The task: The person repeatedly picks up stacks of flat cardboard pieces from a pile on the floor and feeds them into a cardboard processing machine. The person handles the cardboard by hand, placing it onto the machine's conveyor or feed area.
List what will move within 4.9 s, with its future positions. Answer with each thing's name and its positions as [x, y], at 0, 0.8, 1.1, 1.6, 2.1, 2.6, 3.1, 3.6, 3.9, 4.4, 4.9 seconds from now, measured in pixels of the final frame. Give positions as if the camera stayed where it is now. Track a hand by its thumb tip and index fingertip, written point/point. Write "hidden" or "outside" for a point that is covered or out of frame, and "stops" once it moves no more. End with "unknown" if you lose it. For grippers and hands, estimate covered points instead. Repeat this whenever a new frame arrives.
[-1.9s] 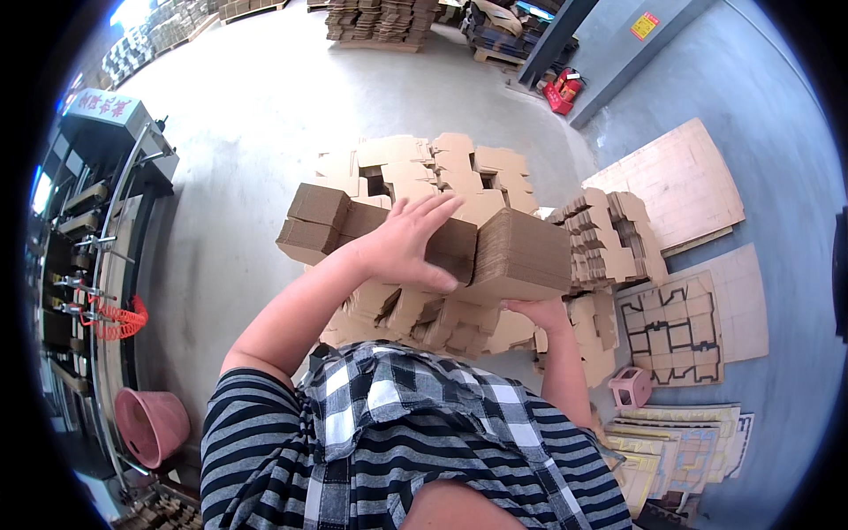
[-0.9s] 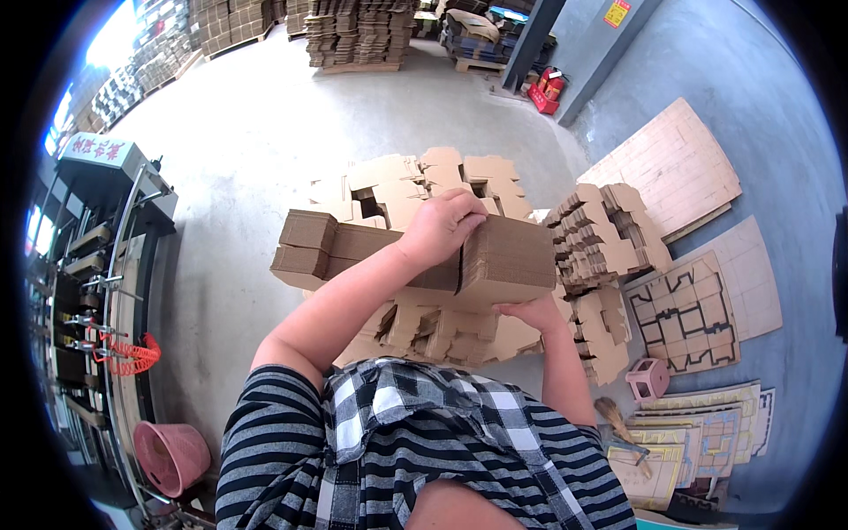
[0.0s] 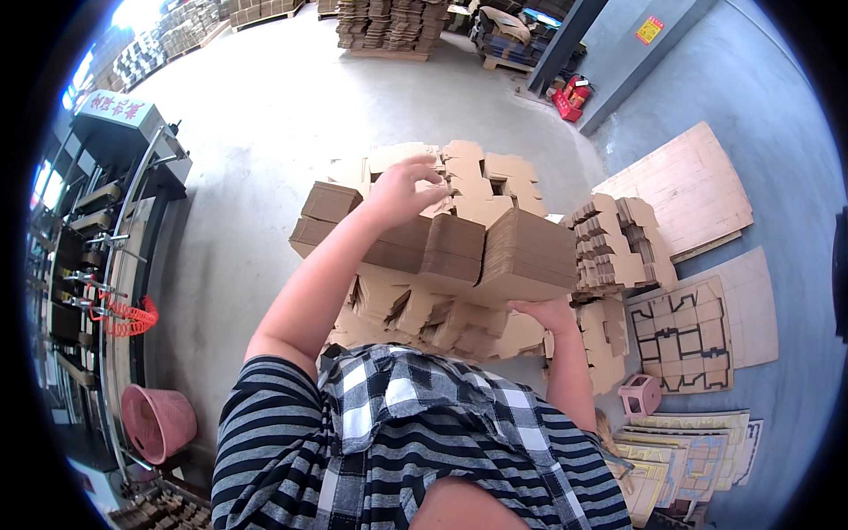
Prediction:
left hand: [441, 204]/[439, 170] [478, 283]/[473, 196] [487, 304]/[493, 217] [415, 288]/[423, 205] [432, 286]/[430, 210] [433, 285]/[429, 214] [426, 283]/[429, 213] [428, 282]/[428, 210] [419, 288]/[421, 215] [420, 283]/[426, 214] [423, 282]/[426, 213]

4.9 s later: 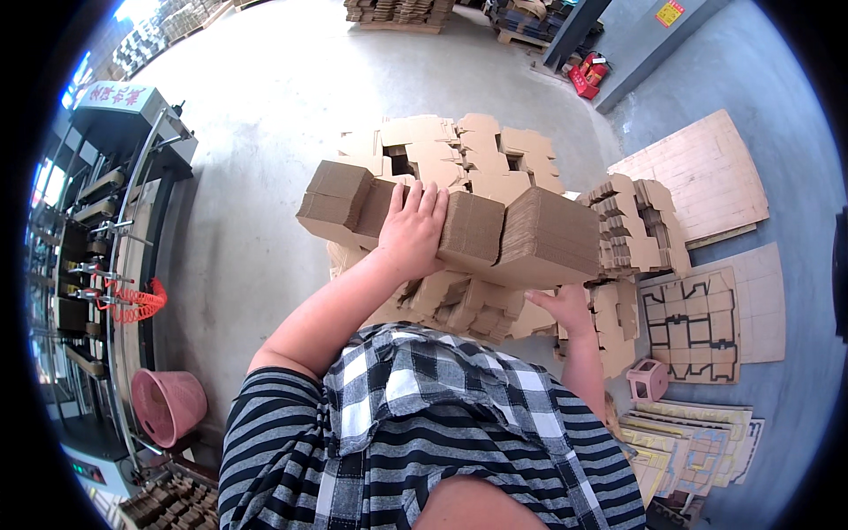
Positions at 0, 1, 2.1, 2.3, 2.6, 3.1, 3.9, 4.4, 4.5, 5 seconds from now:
right hand: [529, 295]/[540, 264] [529, 288]/[534, 269] [528, 283]/[532, 268] [528, 283]/[533, 268] [528, 283]/[535, 267] [577, 276]/[590, 246] [549, 237]/[549, 232] [556, 161]/[555, 138] [531, 195]/[533, 161] [489, 260]/[489, 201]

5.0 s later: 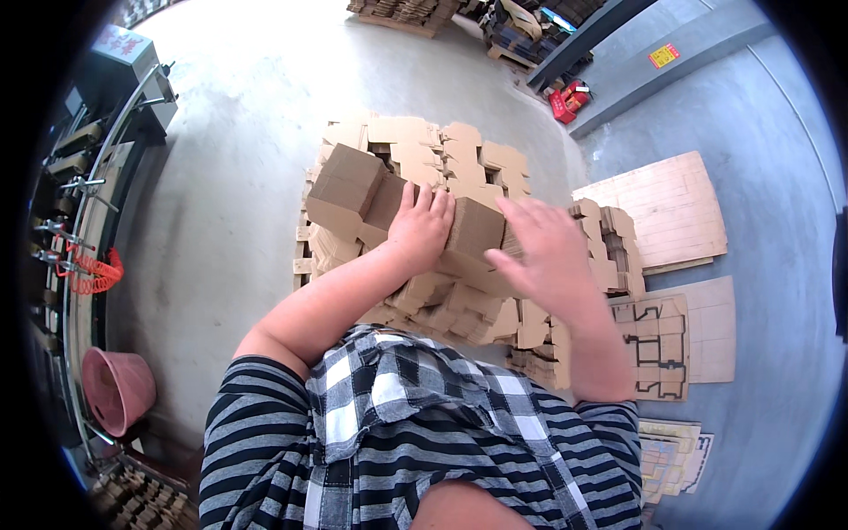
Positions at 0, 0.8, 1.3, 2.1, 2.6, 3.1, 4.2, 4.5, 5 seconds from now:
stack of die-cut cardboard blanks: [448, 233] [455, 230] [459, 221] [387, 41] [104, 182] hidden hidden hidden hidden
left hand: [437, 252]/[450, 194] [445, 239]/[457, 197] [474, 228]/[482, 186] [272, 355]/[230, 305] [182, 389]/[148, 362] [134, 402]/[112, 393] [79, 381]/[68, 374] [70, 375]/[64, 368] [70, 362]/[61, 351]
right hand: [492, 267]/[499, 212] [472, 252]/[480, 196] [484, 246]/[496, 190] [452, 105]/[431, 63] [119, 176]/[124, 160] unknown

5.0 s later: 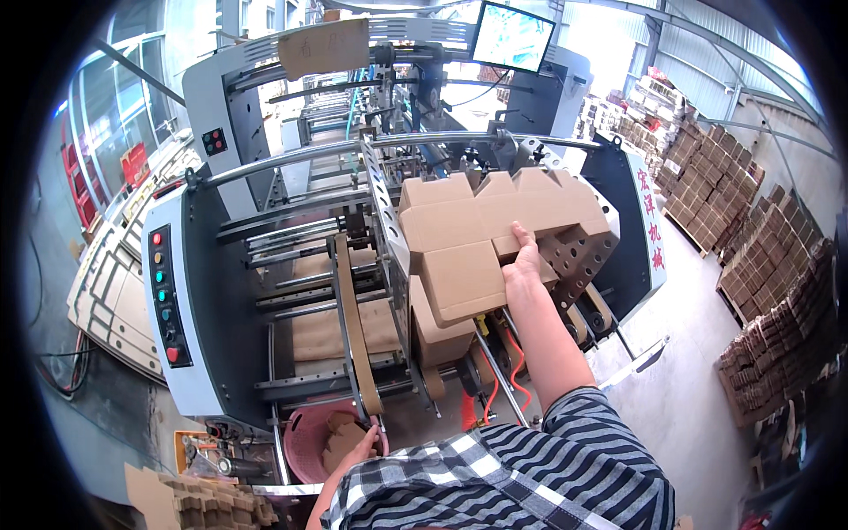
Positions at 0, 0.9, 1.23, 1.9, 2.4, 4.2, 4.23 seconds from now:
stack of die-cut cardboard blanks: [497, 228] [482, 265] [478, 267] [468, 270] [470, 273] [477, 267] [477, 267]
left hand: [381, 459]/[378, 427] [380, 461]/[374, 428] [376, 463]/[372, 435] [375, 475]/[370, 451] [389, 467]/[385, 441] stops
right hand: [513, 221]/[507, 222] [484, 256]/[480, 259] [524, 261]/[520, 289] [563, 239]/[558, 255] [552, 239]/[552, 253] [492, 285]/[493, 294] [487, 286]/[490, 292]

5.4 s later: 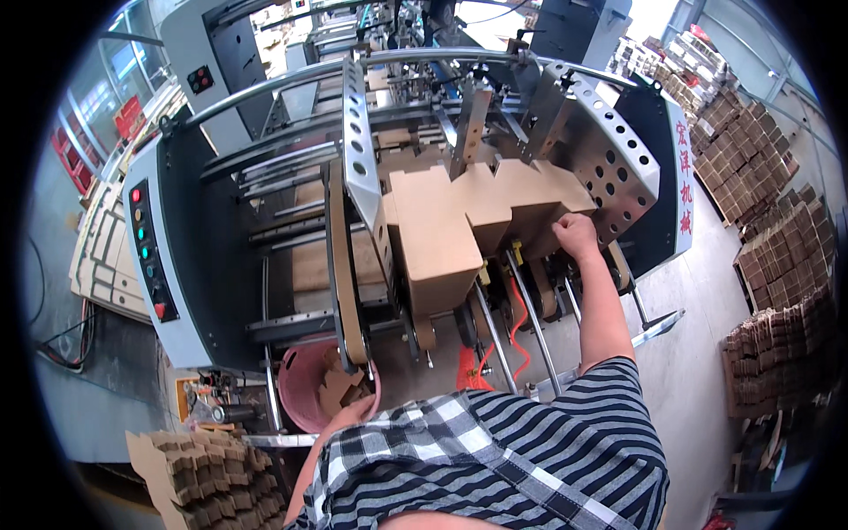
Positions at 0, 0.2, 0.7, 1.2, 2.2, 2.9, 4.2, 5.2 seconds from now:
left hand: [377, 419]/[376, 397] [373, 419]/[372, 398] [378, 437]/[367, 413] [378, 478]/[360, 459] outside outside outside outside
right hand: [555, 225]/[559, 225] [542, 247]/[546, 246] [445, 389]/[441, 383] [390, 449]/[384, 442] outside outside outside outside

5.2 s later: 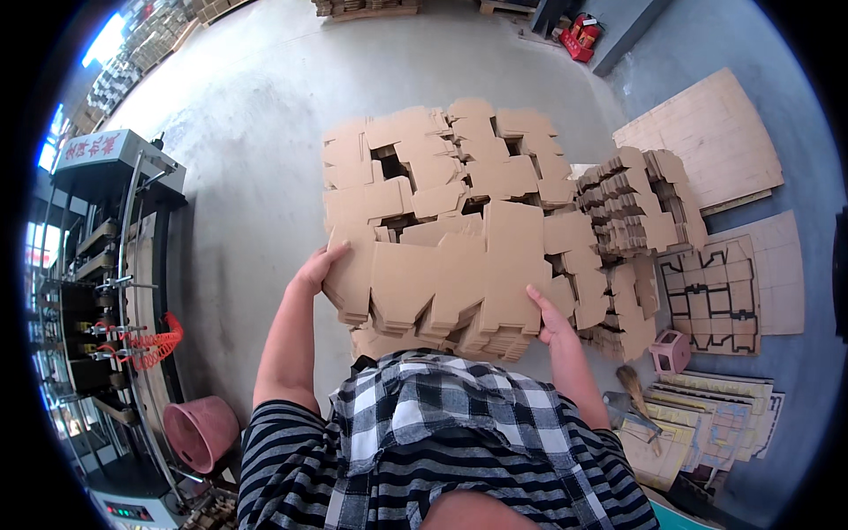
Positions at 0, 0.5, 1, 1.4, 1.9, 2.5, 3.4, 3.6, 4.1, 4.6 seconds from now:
stack of die-cut cardboard blanks: [435, 276] [433, 276] [440, 280] [437, 279] [450, 265] [450, 289] [452, 282] [454, 282] [453, 275] [452, 282]
left hand: [349, 244]/[347, 245] [351, 245]/[350, 243] [343, 250]/[341, 237] [334, 259]/[330, 236] [335, 293]/[300, 210] [348, 315]/[322, 238] [422, 329]/[434, 245] [428, 317]/[433, 245] [426, 302]/[433, 245] [452, 319]/[440, 248]
right hand: [529, 285]/[514, 290] [532, 279]/[517, 286] [541, 288]/[528, 281] [543, 297]/[531, 282] [565, 319]/[566, 290] [547, 334]/[547, 301] [540, 323]/[539, 296] [539, 323]/[540, 296] [539, 321]/[541, 294] [533, 328]/[535, 296]

